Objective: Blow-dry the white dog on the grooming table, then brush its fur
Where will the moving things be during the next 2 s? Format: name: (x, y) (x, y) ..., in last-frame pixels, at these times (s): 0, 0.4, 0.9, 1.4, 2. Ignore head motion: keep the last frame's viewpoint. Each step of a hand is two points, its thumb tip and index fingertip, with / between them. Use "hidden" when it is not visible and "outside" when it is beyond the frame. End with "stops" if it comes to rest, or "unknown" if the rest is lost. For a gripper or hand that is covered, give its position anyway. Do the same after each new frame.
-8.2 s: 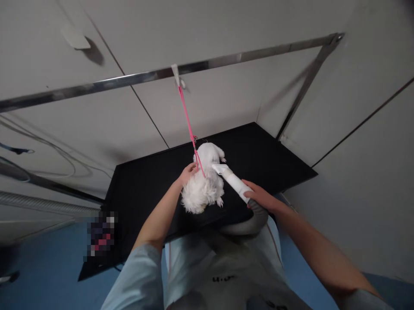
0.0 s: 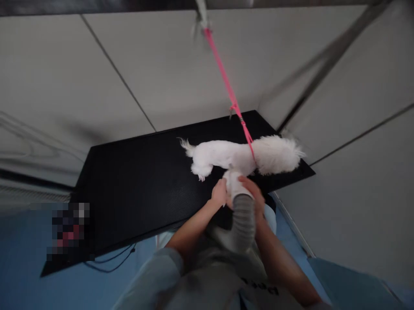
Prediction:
white dryer brush nozzle with gray hose: (237, 187) (230, 178) (192, 186) (197, 187) (213, 187)
right hand: (229, 197)/(235, 185) (225, 185)/(240, 172) (191, 195)/(187, 189) (194, 196)/(190, 189) (211, 196)/(220, 183)

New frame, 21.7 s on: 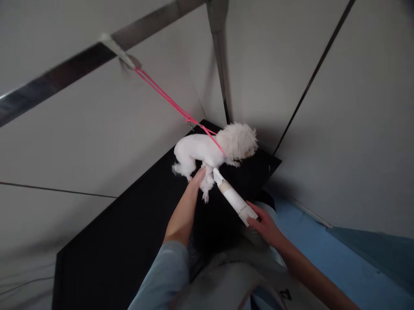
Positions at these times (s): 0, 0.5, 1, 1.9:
white dryer brush nozzle with gray hose: (234, 197) (225, 225) (223, 239) (225, 253)
small white dog: (208, 151) (197, 176) (190, 191) (191, 198)
left hand: (211, 165)/(212, 168) (194, 196)/(198, 200) (187, 212)/(189, 216) (192, 212)/(193, 218)
right hand: (246, 218)/(243, 203) (243, 251)/(239, 227) (242, 269)/(237, 238) (242, 292)/(238, 257)

